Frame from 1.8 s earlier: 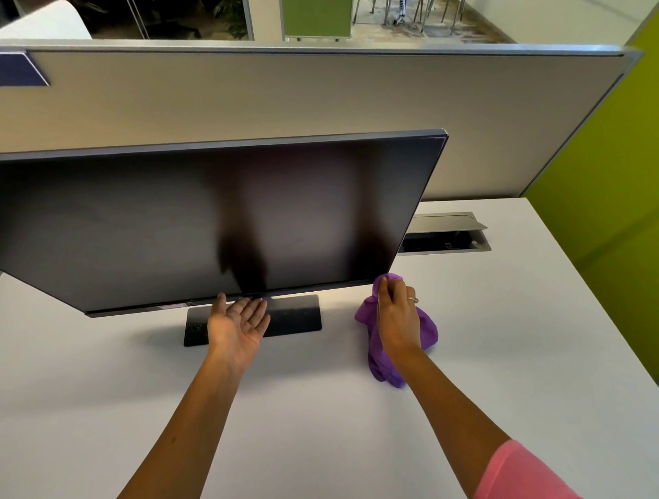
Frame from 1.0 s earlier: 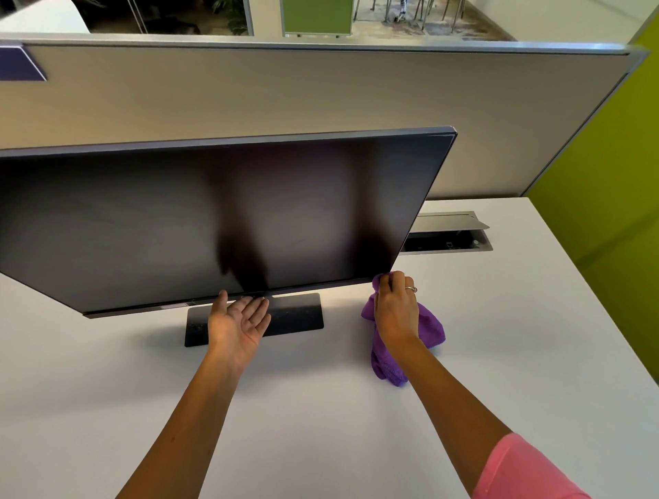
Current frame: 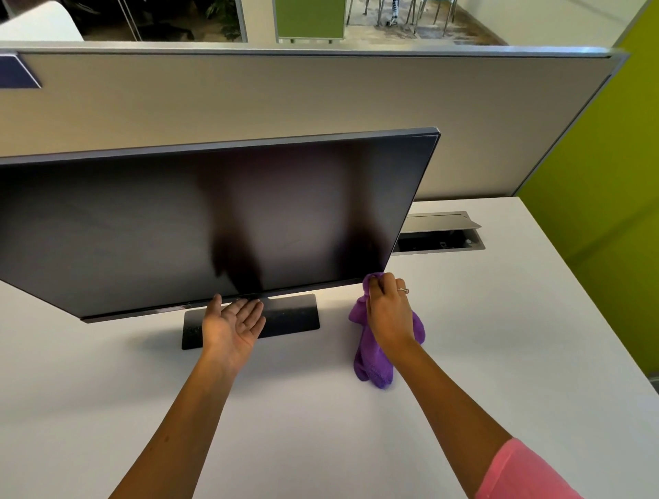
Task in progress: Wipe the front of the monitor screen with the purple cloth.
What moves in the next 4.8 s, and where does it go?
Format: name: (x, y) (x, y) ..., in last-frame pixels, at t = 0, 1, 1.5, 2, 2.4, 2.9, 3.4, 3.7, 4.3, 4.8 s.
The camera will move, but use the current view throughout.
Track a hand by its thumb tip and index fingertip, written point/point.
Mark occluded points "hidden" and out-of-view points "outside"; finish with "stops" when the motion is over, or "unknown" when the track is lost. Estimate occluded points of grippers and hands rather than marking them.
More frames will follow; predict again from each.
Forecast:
purple cloth: (379, 332) (299, 345) (304, 341) (284, 347) (288, 348) (190, 356) (204, 359) (204, 356) (141, 358) (146, 380)
left hand: (221, 297)/(248, 298) (114, 317)/(154, 313) (84, 321)/(126, 316) (76, 318)/(119, 314) (79, 318)/(122, 314) (61, 321)/(101, 317) (46, 321)/(84, 314) (43, 321)/(85, 314) (22, 310)/(68, 311) (23, 322)/(63, 312)
right hand: (373, 295)/(374, 280) (292, 302)/(295, 296) (258, 315)/(262, 309) (294, 299)/(302, 296) (279, 316)/(284, 302) (151, 323)/(155, 312) (201, 322)/(209, 306) (167, 329)/(175, 313) (88, 344)/(91, 316) (163, 333)/(160, 331)

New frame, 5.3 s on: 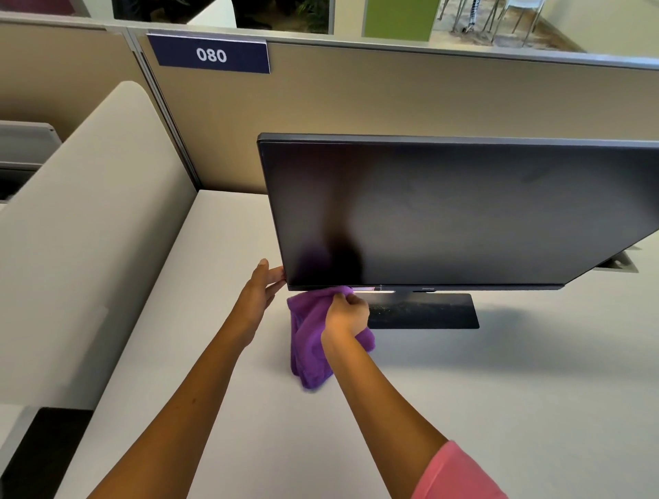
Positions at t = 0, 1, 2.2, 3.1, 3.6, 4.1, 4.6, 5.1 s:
purple cloth: (319, 335) (356, 330) (533, 346) (476, 339) (493, 343) (466, 345) (491, 342) (474, 346)
left hand: (264, 263)/(291, 266) (274, 283)/(290, 282) (339, 340)/(328, 326) (327, 372)/(315, 347) stops
right hand: (345, 295)/(342, 297) (397, 293)/(398, 297) (550, 304)/(543, 302) (432, 325)/(431, 296) (446, 325)/(454, 300) (414, 340)/(420, 314) (446, 318)/(458, 298) (422, 347)/(429, 310)

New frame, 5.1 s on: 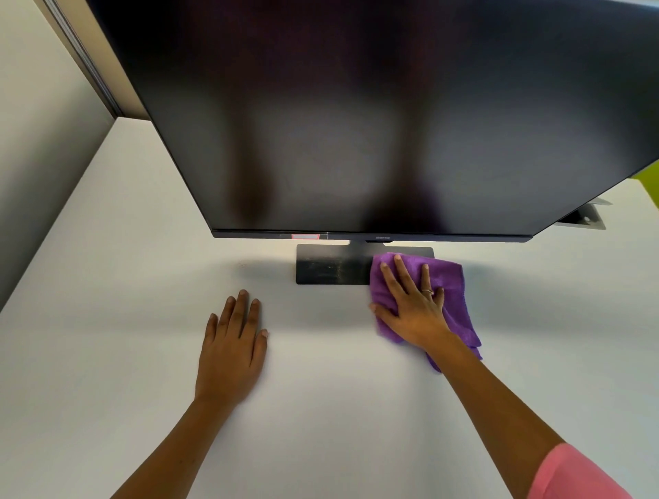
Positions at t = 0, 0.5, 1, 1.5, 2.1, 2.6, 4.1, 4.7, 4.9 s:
purple cloth: (430, 301) (380, 289) (386, 292) (384, 305) (368, 306) (389, 291) (390, 312) (370, 306) (379, 315)
right hand: (374, 304)/(385, 264) (336, 284)/(328, 256) (341, 282)/(342, 247) (341, 295)/(336, 260) (334, 320)/(326, 283) (351, 279)/(344, 254) (352, 288)/(356, 256) (355, 269)/(361, 245) (356, 290)/(358, 254)

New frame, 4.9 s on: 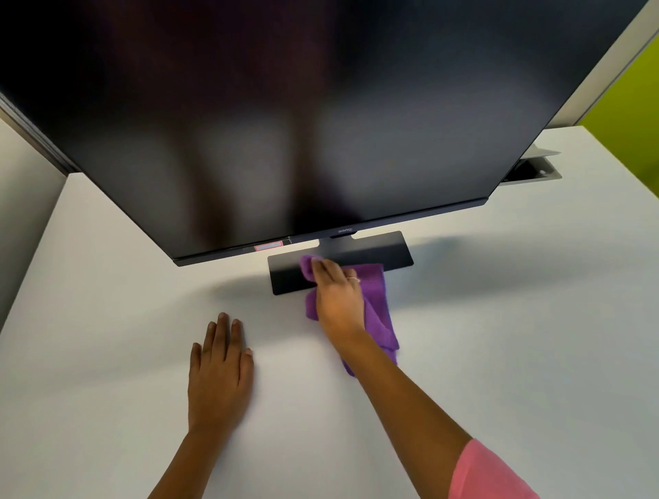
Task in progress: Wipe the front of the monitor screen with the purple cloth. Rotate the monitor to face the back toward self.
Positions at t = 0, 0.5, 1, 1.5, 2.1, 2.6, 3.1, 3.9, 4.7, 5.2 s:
purple cloth: (360, 307) (379, 277) (385, 273) (385, 290) (374, 283) (371, 269) (370, 296) (348, 303) (397, 370) (556, 387)
left hand: (243, 351)/(234, 328) (243, 351)/(234, 328) (242, 352)/(235, 328) (242, 353)/(234, 330) (246, 352)/(233, 322) (246, 353)/(233, 323) (245, 354)/(233, 321) (237, 353)/(233, 328) (295, 440)/(293, 400) (305, 476)/(295, 403)
right hand: (333, 287)/(327, 252) (336, 265)/(335, 238) (341, 272)/(338, 242) (341, 295)/(328, 269) (330, 259)/(319, 240) (335, 244)/(328, 224) (325, 276)/(312, 255) (306, 294)/(292, 275) (382, 473)/(360, 399) (519, 400)/(496, 355)

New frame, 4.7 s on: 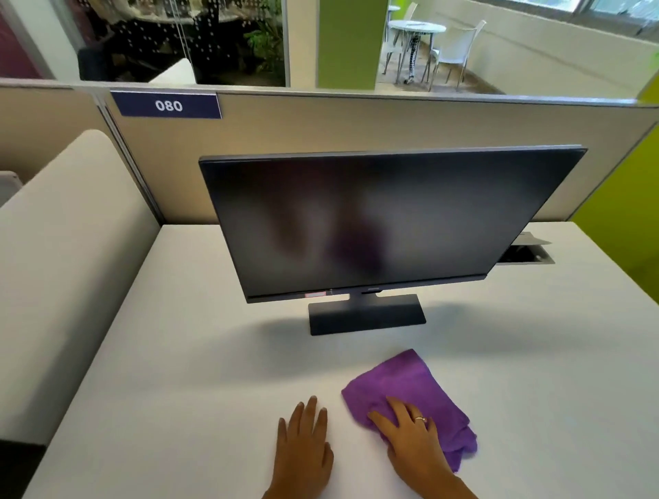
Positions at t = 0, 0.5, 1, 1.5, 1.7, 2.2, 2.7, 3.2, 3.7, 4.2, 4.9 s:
purple cloth: (410, 403) (536, 431) (562, 423) stops
black computer monitor: (378, 223) (378, 223) (378, 223) (378, 223) (367, 227) (393, 229) (408, 244) (414, 253) (436, 245) (427, 258) (419, 284)
left hand: (322, 458)/(321, 426) (326, 497)/(322, 430) (358, 346)/(355, 318) (425, 193)/(407, 148) (425, 188)/(407, 147) (418, 190)/(402, 146) (410, 188)/(394, 146) (481, 200)/(455, 163) outside/(638, 245) (639, 290)/(619, 271) (521, 341)/(526, 311)
right hand: outside/(377, 433) (513, 449)/(494, 406) (496, 332)/(502, 314) (566, 160)/(566, 140) (574, 158)/(565, 143) (605, 180)/(595, 168) (615, 228)/(608, 212) (624, 199)/(614, 221) (474, 162)/(437, 168) (455, 177)/(430, 180) (440, 191)/(408, 182)

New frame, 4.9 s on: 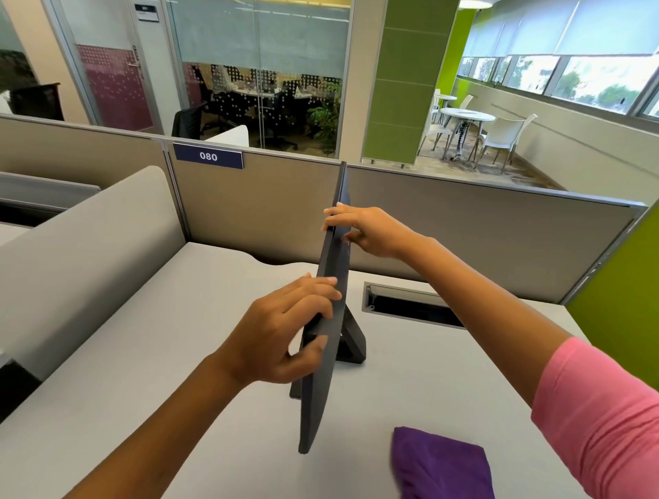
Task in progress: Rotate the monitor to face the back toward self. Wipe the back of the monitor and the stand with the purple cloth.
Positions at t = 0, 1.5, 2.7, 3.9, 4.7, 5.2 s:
purple cloth: (441, 469) (441, 469) (441, 469) (381, 332) (283, 202) (349, 215)
black computer monitor: (328, 307) (347, 248) (368, 247) (368, 247) (357, 240) (357, 241)
left hand: (322, 330)/(330, 310) (238, 195)/(245, 187) (283, 292)/(279, 271) (285, 310)/(287, 297) (241, 165)/(267, 177) (252, 170)/(267, 176)
right hand: (348, 237)/(324, 226) (344, 190)/(336, 194) (423, 301)/(425, 289) (401, 318)/(396, 315) (263, 184)/(266, 174) (346, 196)/(344, 190)

